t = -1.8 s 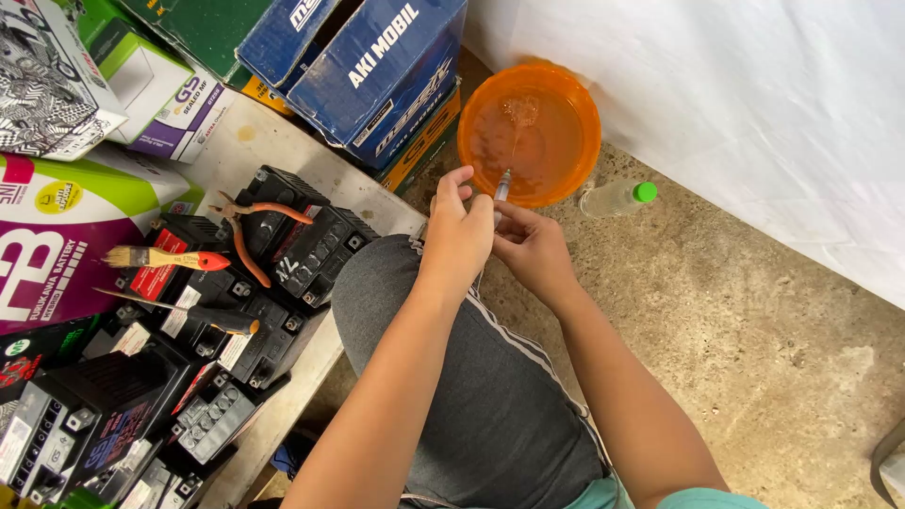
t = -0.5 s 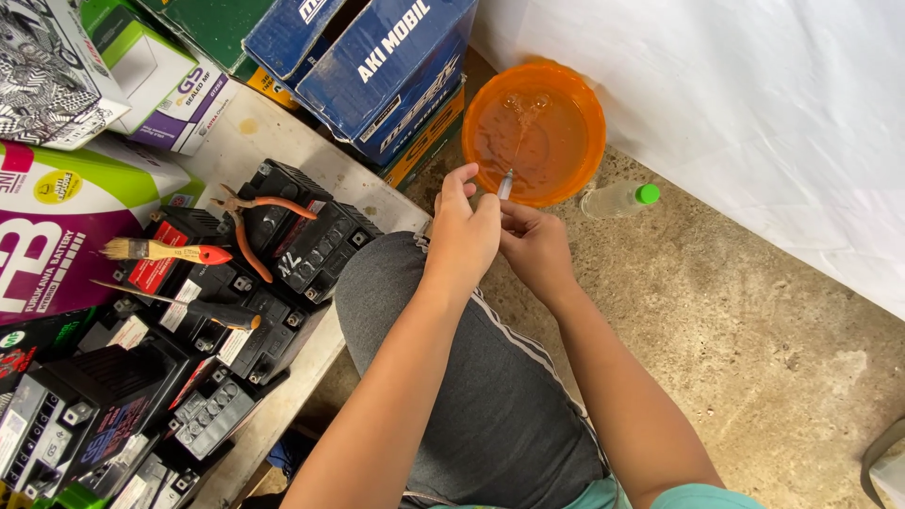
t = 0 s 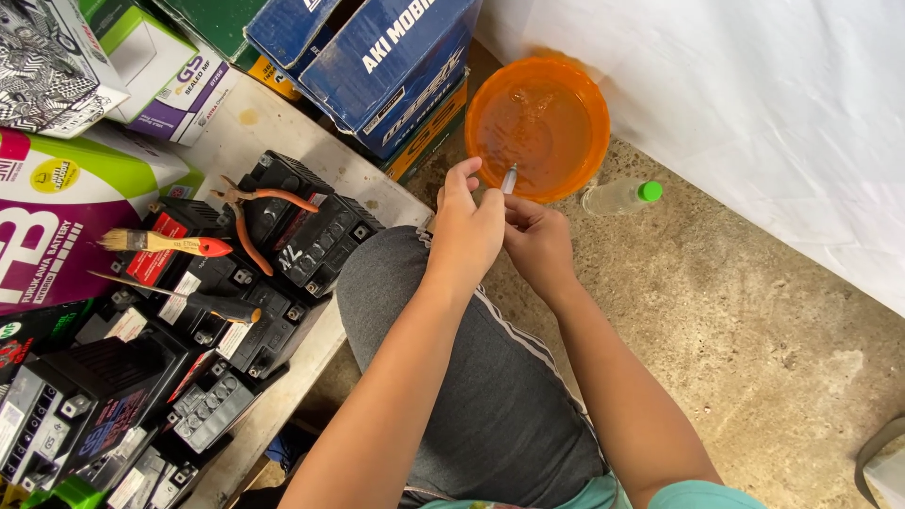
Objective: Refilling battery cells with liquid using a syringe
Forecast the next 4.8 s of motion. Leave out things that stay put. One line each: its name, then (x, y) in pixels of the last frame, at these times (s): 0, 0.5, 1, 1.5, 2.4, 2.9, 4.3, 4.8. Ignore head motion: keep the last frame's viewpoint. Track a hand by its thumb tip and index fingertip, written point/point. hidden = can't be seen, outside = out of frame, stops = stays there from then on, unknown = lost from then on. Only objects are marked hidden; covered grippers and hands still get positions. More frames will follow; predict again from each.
clear plastic syringe with needle: (508, 185) (493, 176) (381, 218) (38, 389) outside outside outside outside
left hand: (491, 201)/(477, 165) (479, 211)/(470, 162) (351, 367)/(353, 338) outside outside outside outside outside
right hand: (490, 213)/(491, 194) (474, 231)/(481, 199) (402, 262)/(391, 224) (45, 415)/(25, 319) outside outside outside outside

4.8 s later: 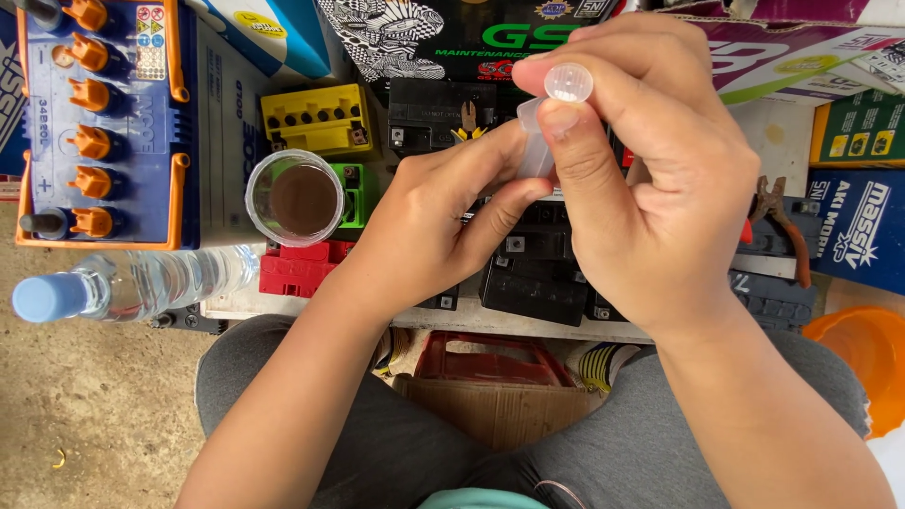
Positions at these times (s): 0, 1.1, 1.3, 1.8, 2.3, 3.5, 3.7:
clear plastic syringe with needle: (537, 150) (545, 156) (547, 157) (551, 159) (555, 160) stops
left hand: (538, 193)/(551, 136) (540, 198)/(554, 144) (540, 197)/(549, 167) (544, 200)/(558, 151) (546, 201)/(558, 166) (546, 203)/(564, 153) (546, 203)/(564, 153)
right hand: (567, 96)/(529, 66) (584, 99)/(540, 78) (589, 94)/(546, 72) (603, 81)/(558, 69) (617, 79)/(564, 64) (646, 63)/(589, 39) (647, 60)/(592, 41)

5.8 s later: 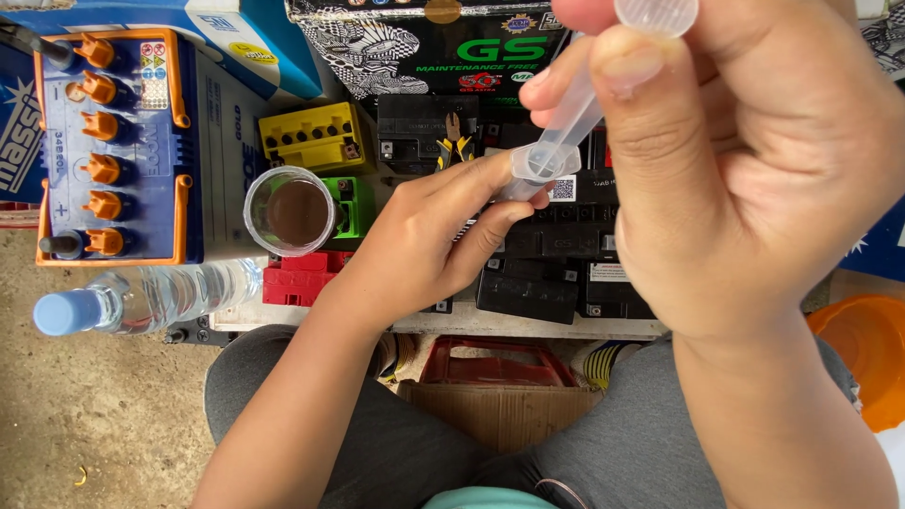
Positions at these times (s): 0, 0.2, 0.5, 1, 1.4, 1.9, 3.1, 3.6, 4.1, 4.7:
clear plastic syringe with needle: (529, 175) (532, 176) (536, 186) (622, 168) (818, 316) outside outside outside outside outside
left hand: (524, 213)/(544, 174) (528, 210)/(549, 160) (532, 217)/(552, 159) (491, 206)/(509, 139) (719, 450)/(751, 388) outside outside outside outside outside

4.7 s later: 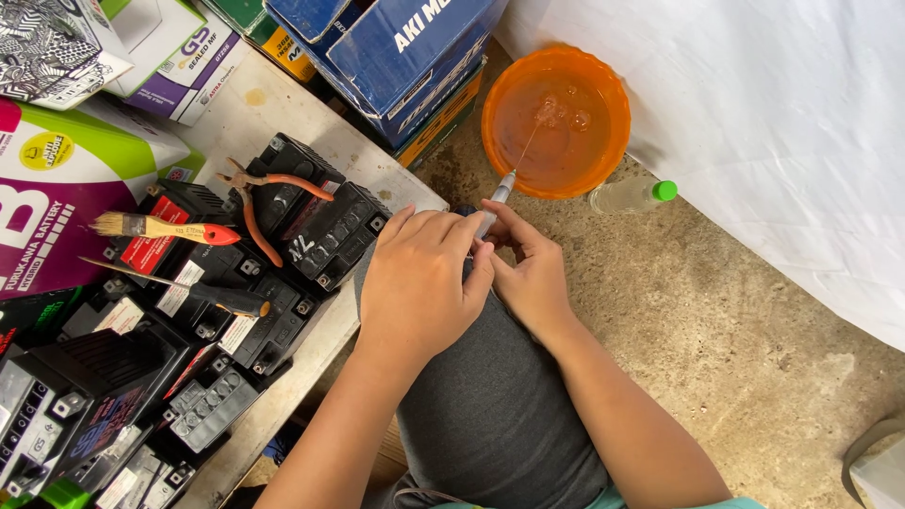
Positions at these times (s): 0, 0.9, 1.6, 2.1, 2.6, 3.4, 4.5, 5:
clear plastic syringe with needle: (495, 204) (498, 203) (488, 193) (272, 282) outside outside outside outside
left hand: (484, 244)/(479, 218) (483, 241)/(479, 212) (440, 267)/(441, 232) (235, 473)/(241, 452) outside outside outside outside
right hand: (474, 243)/(486, 199) (480, 238)/(483, 210) (483, 227)/(485, 204) (303, 303)/(314, 229) outside outside outside outside

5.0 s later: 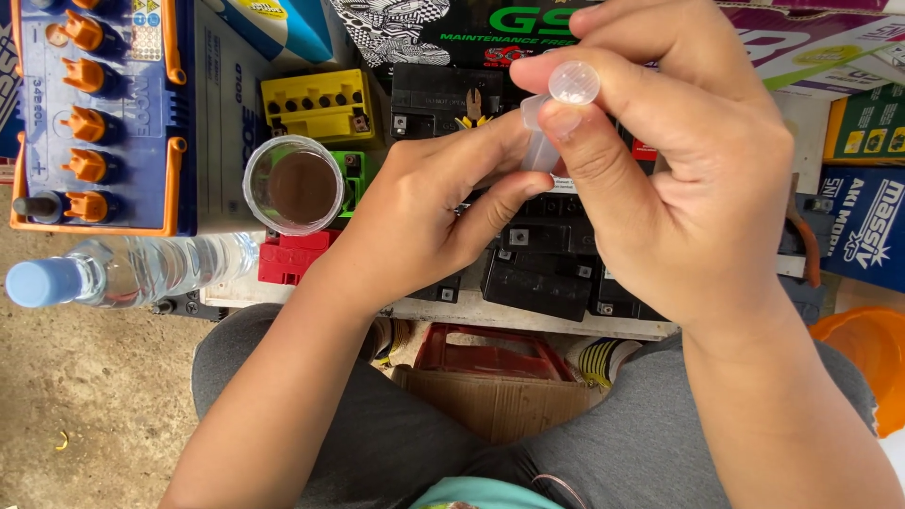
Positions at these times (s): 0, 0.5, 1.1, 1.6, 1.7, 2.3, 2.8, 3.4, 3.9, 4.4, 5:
clear plastic syringe with needle: (542, 144) (547, 147) (541, 171) (553, 164) (557, 163) (571, 174) (574, 186) (663, 171) (448, 219) (360, 232) (364, 236)
left hand: (540, 186)/(552, 122) (541, 191)/(550, 139) (545, 208)/(555, 161) (545, 205)/(566, 152) (547, 204)/(568, 145) (556, 207)/(584, 149) (556, 216)/(596, 160) (549, 299)/(549, 281) (466, 254)/(486, 188) (394, 234)/(438, 228) (396, 243)/(442, 241)
right hand: (571, 93)/(530, 63) (583, 85)/(543, 55) (577, 149)/(531, 127) (592, 126)/(548, 104) (607, 123)/(564, 92) (710, 79)/(646, 49) (772, 91)/(728, 45) (828, 141)/(822, 78) (537, 220)/(538, 164) (502, 387)/(424, 218) (556, 355)/(441, 227)

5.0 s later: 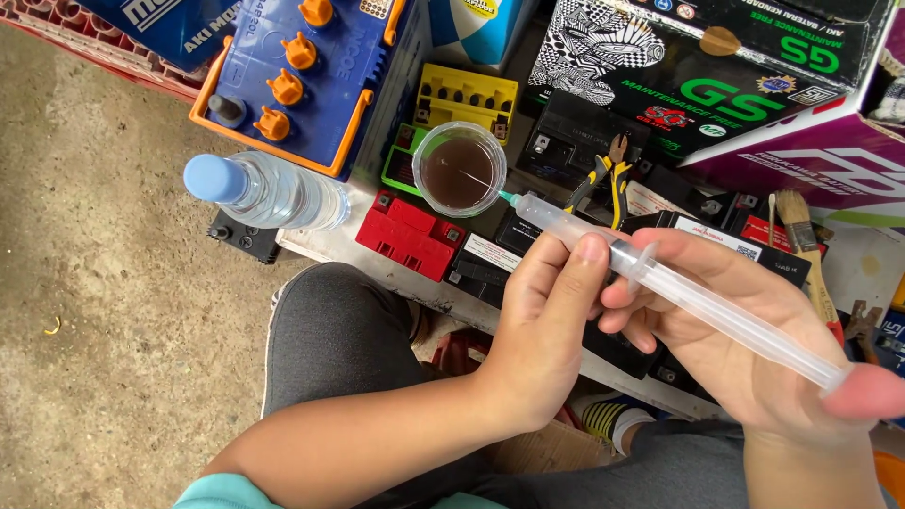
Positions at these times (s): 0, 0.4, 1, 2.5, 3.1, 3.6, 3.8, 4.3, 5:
clear plastic syringe with needle: (573, 232) (569, 233) (585, 246) outside (856, 250) (841, 238) stops
left hand: (596, 247)/(625, 259) (588, 249)/(621, 257) (599, 262)/(632, 262) (667, 238)/(671, 268) (781, 250)/(827, 188) (797, 262)/(832, 227) (801, 262)/(844, 219) (786, 262)/(836, 203) (780, 265)/(830, 207)
right hand: (898, 396)/(637, 247) (786, 344)/(635, 251) (675, 299)/(643, 263) outside outside outside/(881, 163) outside/(869, 170) outside/(877, 180) outside/(891, 185)

